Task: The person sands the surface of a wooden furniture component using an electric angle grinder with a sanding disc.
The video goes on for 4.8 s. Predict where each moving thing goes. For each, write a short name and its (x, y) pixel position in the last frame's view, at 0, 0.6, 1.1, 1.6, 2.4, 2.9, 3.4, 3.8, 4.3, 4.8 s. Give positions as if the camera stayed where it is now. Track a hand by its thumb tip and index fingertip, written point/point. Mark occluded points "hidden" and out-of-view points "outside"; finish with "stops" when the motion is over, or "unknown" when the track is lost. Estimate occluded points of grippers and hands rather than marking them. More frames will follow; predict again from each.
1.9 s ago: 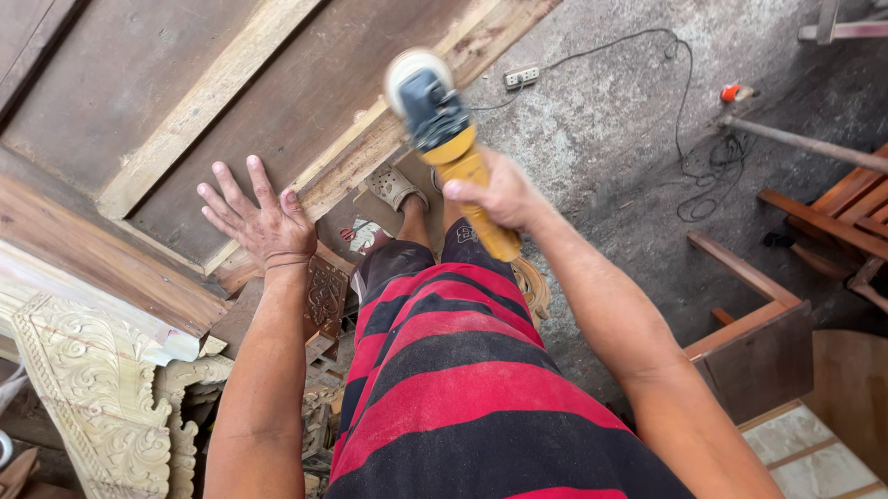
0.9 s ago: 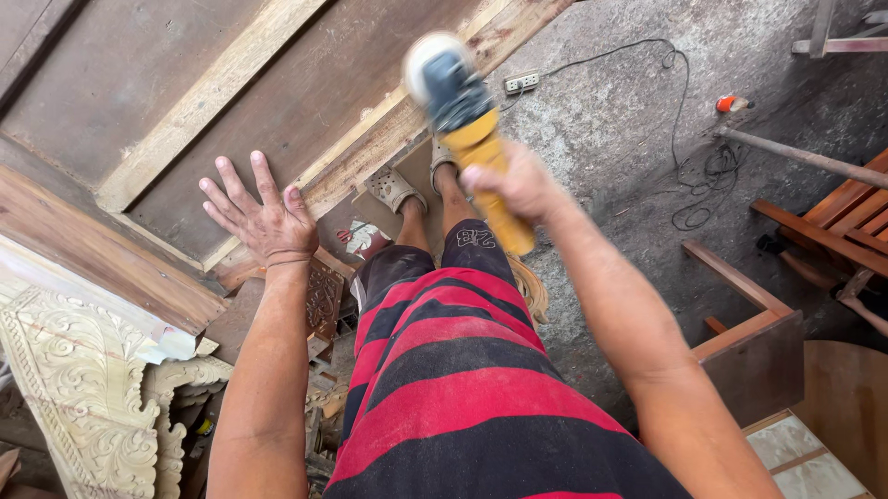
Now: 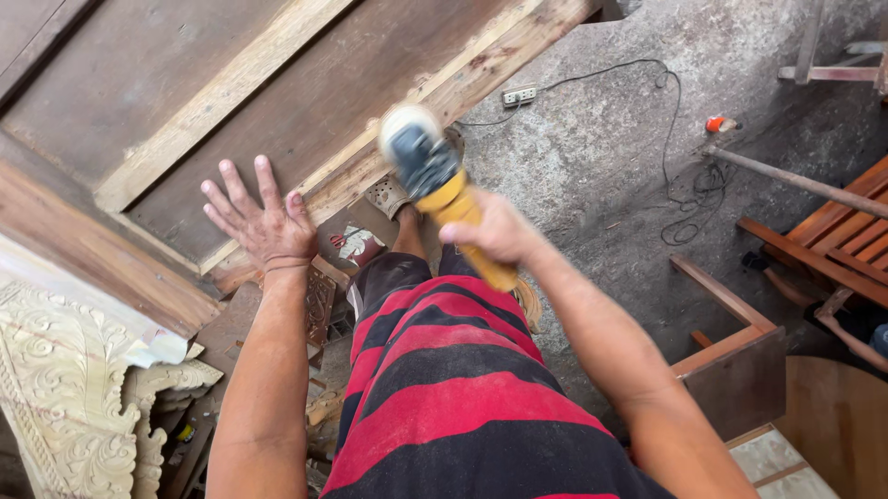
yellow angle grinder: (447, 200) (568, 104) (440, 181) (500, 116) (507, 99) (518, 97) (540, 102) (546, 102) (502, 136) (461, 169)
left hand: (293, 189)/(263, 157) (292, 188)/(262, 157) (289, 177)/(254, 144) (395, 170)/(371, 140) (499, 103)/(506, 135) (514, 101)/(522, 128) (534, 111)/(533, 147) (540, 112)/(538, 144) (496, 146)/(505, 170) (453, 179)/(469, 188)
right hand: (451, 228)/(448, 202) (555, 130)/(549, 129) (446, 213)/(449, 186) (497, 146)/(492, 128) (510, 127)/(501, 104) (523, 129)/(511, 109) (542, 134)/(527, 118) (544, 136)/(528, 113) (508, 168)/(497, 142) (475, 198)/(476, 176)

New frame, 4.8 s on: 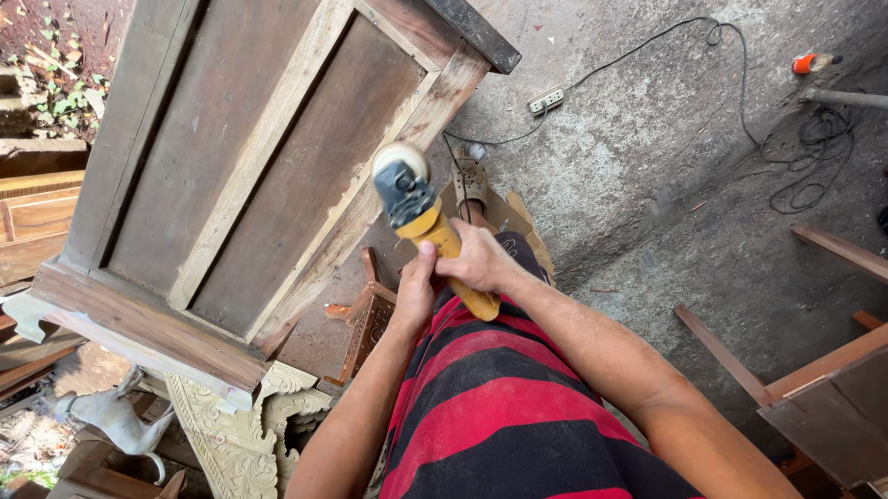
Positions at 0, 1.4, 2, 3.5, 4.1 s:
yellow angle grinder: (427, 231) (422, 241) (412, 263) (463, 198) (487, 183)
left hand: (422, 242)/(450, 241) (419, 252)/(445, 256) (406, 280)/(438, 274) (331, 260)/(252, 258) (327, 262)/(247, 260)
right hand: (434, 260)/(443, 235) (423, 274)/(416, 247) (415, 301)/(417, 269) (462, 231)/(462, 209) (482, 221)/(486, 193)

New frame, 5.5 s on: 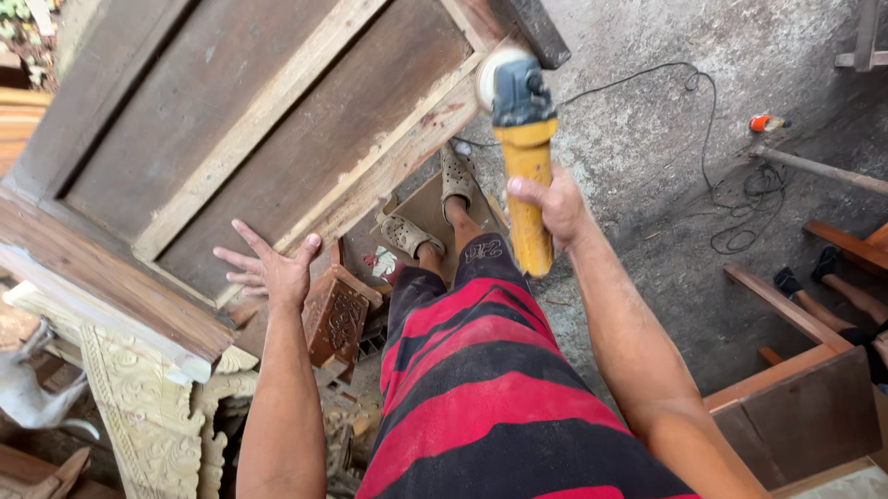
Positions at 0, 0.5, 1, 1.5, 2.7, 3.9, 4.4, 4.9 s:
yellow angle grinder: (526, 157) (518, 157) (507, 160) (499, 150) (506, 141) (519, 162) (527, 146) (443, 218)
left hand: (321, 238)/(235, 224) (369, 226)/(346, 201) (505, 171)/(509, 200) (501, 158)/(500, 182) (502, 138)/(500, 171) (516, 171)/(522, 195) (516, 164)/(522, 194) (435, 231)/(461, 231)
right hand: (514, 187)/(511, 175) (501, 188)/(498, 171) (496, 190)/(490, 166) (492, 180)/(485, 154) (495, 164)/(487, 152) (522, 193)/(511, 163) (524, 186)/(511, 159) (456, 247)/(462, 221)

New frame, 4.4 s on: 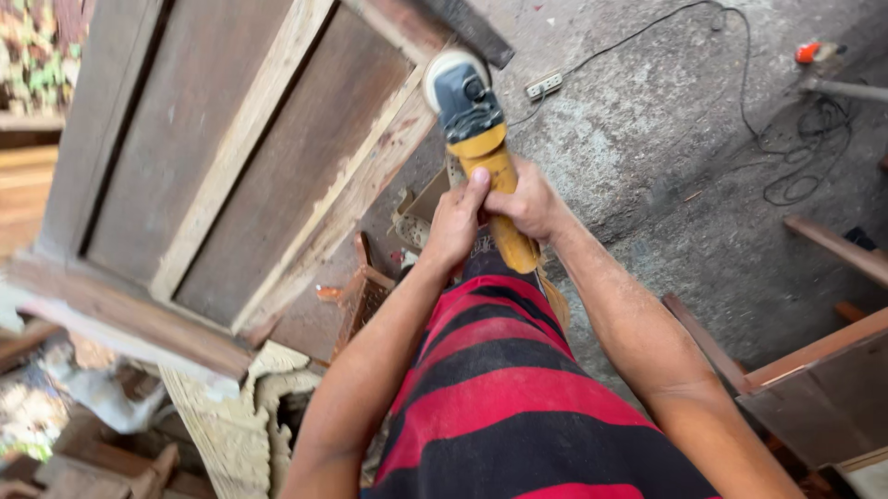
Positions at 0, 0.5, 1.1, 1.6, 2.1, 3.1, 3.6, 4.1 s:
yellow angle grinder: (484, 157) (417, 239) (475, 173) (477, 169) (475, 164) (462, 147) (398, 264) (431, 216)
left hand: (475, 178)/(494, 202) (411, 253)/(443, 246) (469, 187)/(496, 200) (469, 185)/(497, 193) (469, 184)/(497, 191) (457, 163)/(476, 193) (392, 297)/(407, 289) (288, 331)/(217, 329)
right hand: (482, 202)/(469, 174) (427, 271)/(436, 240) (477, 213)/(471, 186) (479, 207)/(471, 180) (477, 206)/(467, 177) (465, 187)/(457, 165) (406, 295)/(416, 256) (425, 242)/(440, 229)

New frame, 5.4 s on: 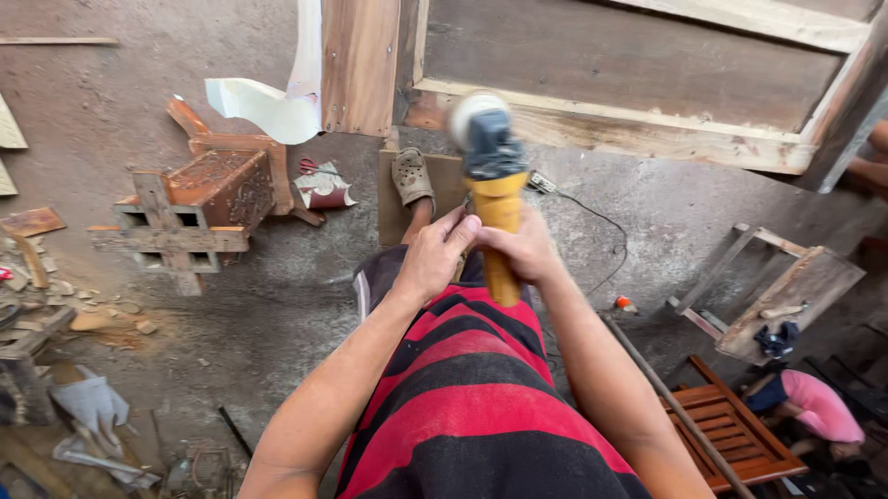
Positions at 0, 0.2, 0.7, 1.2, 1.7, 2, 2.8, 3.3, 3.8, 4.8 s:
yellow angle grinder: (495, 197) (460, 190) (555, 203) (616, 205) (641, 222) (503, 194) (698, 199) (507, 188) (629, 196) (473, 200)
left hand: (471, 217)/(462, 202) (470, 207)/(470, 214) (568, 216)/(551, 228) (636, 220)/(606, 233) (647, 229)/(615, 247) (515, 209)/(516, 211) (710, 201)/(660, 221) (517, 201)/(524, 210) (638, 205)/(620, 220) (482, 206)/(492, 210)
right hand: (485, 232)/(485, 212) (459, 230)/(458, 204) (551, 236)/(545, 212) (611, 238)/(602, 220) (627, 243)/(614, 226) (507, 232)/(510, 209) (688, 219)/(675, 207) (513, 225)/(513, 203) (621, 221)/(614, 209) (482, 233)/(485, 201)

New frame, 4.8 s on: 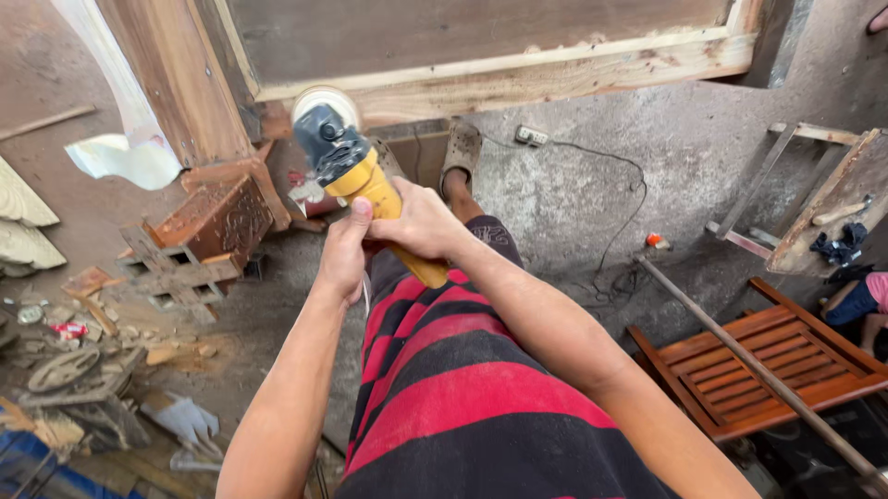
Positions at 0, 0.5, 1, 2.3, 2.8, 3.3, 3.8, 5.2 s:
yellow angle grinder: (362, 186) (619, 146) (616, 139) (613, 159) (602, 170) (600, 159) (695, 154) (507, 160)
left hand: (367, 192)/(396, 191) (626, 148)/(599, 175) (627, 142)/(587, 181) (619, 166)/(602, 193) (609, 182)/(578, 206) (596, 169)/(594, 189) (699, 159)/(656, 190) (507, 173)/(494, 202)
right hand: (372, 220)/(381, 184) (608, 173)/(599, 161) (607, 166)/(595, 154) (604, 188)/(599, 171) (596, 201)/(585, 182) (602, 192)/(597, 171) (677, 181)/(667, 167) (500, 193)/(494, 180)

